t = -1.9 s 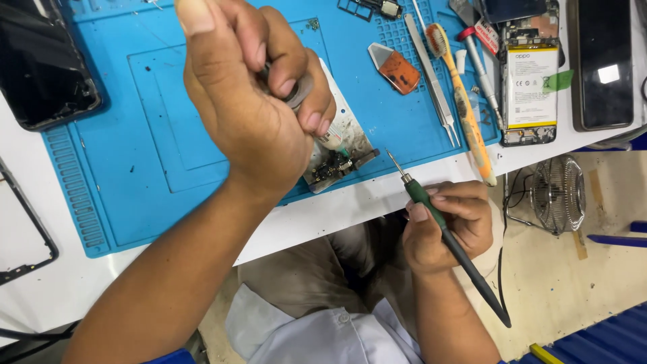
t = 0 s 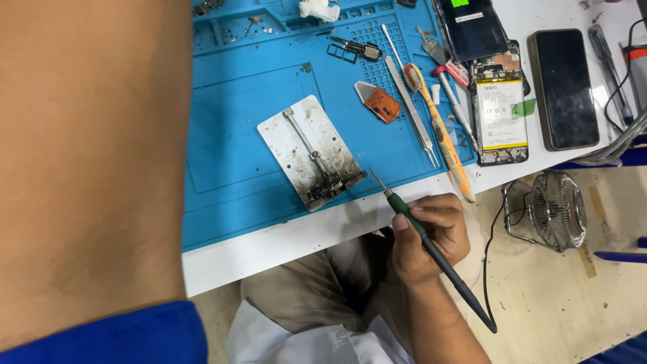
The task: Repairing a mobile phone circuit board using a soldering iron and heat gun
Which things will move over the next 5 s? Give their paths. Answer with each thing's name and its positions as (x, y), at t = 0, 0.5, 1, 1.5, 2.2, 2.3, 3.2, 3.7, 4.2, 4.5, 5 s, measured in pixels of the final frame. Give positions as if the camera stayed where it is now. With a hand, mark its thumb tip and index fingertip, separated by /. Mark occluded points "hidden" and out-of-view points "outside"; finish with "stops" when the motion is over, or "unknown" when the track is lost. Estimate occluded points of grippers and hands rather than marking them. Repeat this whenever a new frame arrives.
green and black soldering iron: (432, 249) (426, 252) (429, 233) (415, 249) (400, 262) (399, 261) (396, 261) stops
left hand: (298, 4)/outside (263, 87)/(243, 53) (276, 126)/(274, 120) (275, 138)/(276, 133) (276, 141)/(278, 142) (277, 142)/(279, 141) (278, 143)/(278, 145) stops
right hand: (399, 213)/(416, 215) (399, 218)/(414, 220) (398, 205)/(412, 202) (387, 230)/(404, 225) (377, 236)/(393, 240) (376, 236)/(393, 239) (374, 237)/(390, 241) (368, 240)/(384, 243) stops

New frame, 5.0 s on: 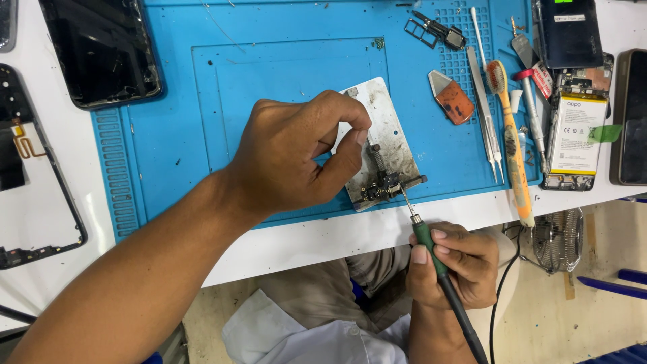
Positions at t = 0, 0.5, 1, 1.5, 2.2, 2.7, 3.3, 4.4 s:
green and black soldering iron: (445, 280) (447, 280) (445, 279) (449, 278) (460, 282) (463, 284) (503, 268) (511, 273)
thin piece of solder wire: (223, 32) (223, 32) (223, 32) (223, 32) (244, 45) (324, 114) (457, 228) (470, 219)
left hand: (357, 129)/(360, 133) (356, 130)/(360, 132) (353, 130)/(359, 133) (353, 120)/(360, 126) (233, 30)/(230, 36) (229, 29)/(217, 36) (452, 219)/(438, 222) (444, 231)/(445, 194)
right hand: (422, 249)/(436, 252) (424, 251)/(439, 255) (421, 251)/(437, 255) (426, 250)/(442, 252) (438, 252)/(452, 255) (442, 251)/(456, 254) (475, 231)/(479, 230) (492, 239)/(489, 237)

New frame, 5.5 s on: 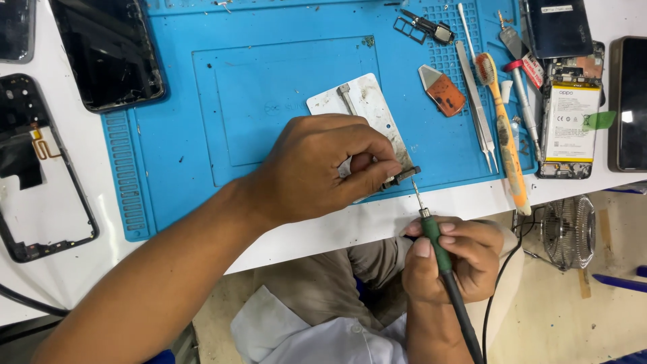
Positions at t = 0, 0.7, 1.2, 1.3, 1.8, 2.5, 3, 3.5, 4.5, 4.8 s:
green and black soldering iron: (448, 276) (447, 271) (446, 270) (446, 270) (445, 270) (443, 269) (442, 269) (441, 270) (438, 270) (431, 271)
right hand: (428, 242)/(447, 245) (428, 235)/(440, 244) (426, 233)/(435, 240) (426, 233)/(435, 240) (425, 234)/(434, 241) (422, 233)/(431, 240) (422, 233)/(432, 240) (421, 235)/(431, 241) (416, 235)/(430, 241) (410, 235)/(423, 240)

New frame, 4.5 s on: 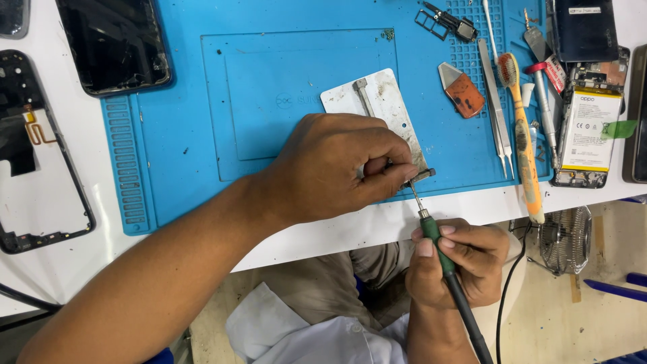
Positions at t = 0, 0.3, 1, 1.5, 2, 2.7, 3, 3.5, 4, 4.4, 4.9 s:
right hand: (429, 240)/(443, 246) (422, 240)/(435, 245) (416, 237)/(429, 249) (420, 235)/(433, 245) (423, 238)/(438, 242) (422, 236)/(437, 241) (419, 237)/(434, 243) (427, 236)/(440, 246) (422, 235)/(436, 243) (430, 237)/(448, 239) (434, 235)/(449, 236)

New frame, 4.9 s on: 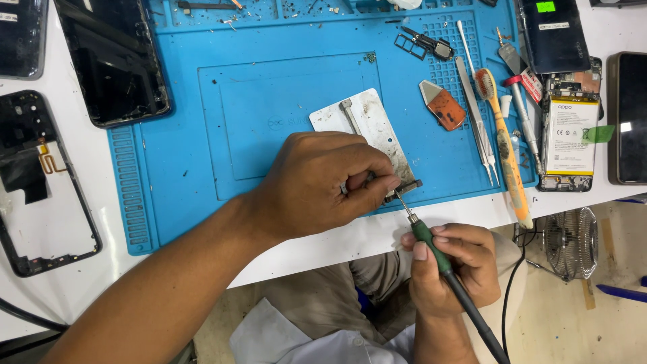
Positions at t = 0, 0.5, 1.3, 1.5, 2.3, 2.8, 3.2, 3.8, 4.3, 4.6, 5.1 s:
green and black soldering iron: (450, 276) (449, 276) (440, 283) (444, 284) (439, 286) (437, 285) (435, 286) (439, 284) (444, 283) stops
left hand: (398, 176)/(382, 186) (397, 177)/(383, 188) (395, 179)/(378, 189) (394, 184)/(376, 192) stops
right hand: (423, 244)/(438, 245) (427, 243)/(440, 247) (411, 246)/(428, 250) (415, 249)/(432, 252) (408, 249)/(425, 255) (407, 250)/(425, 255) (407, 254)/(423, 256) (408, 252)/(426, 255) (416, 250)/(433, 253) stops

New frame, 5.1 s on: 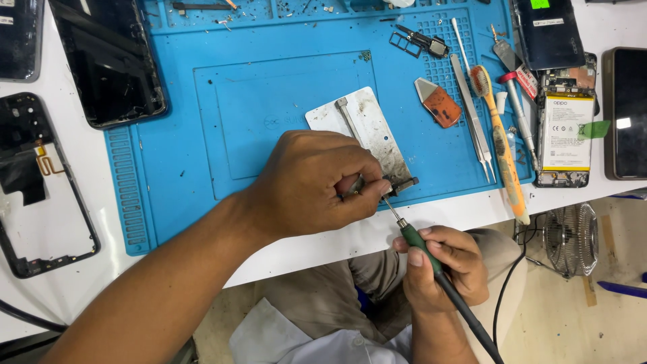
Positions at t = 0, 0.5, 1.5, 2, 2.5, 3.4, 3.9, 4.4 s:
green and black soldering iron: (442, 277) (433, 280) (427, 283) stops
right hand: (416, 248)/(431, 248) (408, 249)/(424, 249) (396, 249)/(408, 262) (394, 252)/(399, 267) (395, 249)/(401, 268) (392, 250)/(408, 260) (396, 245)/(416, 258) (397, 247)/(416, 257)

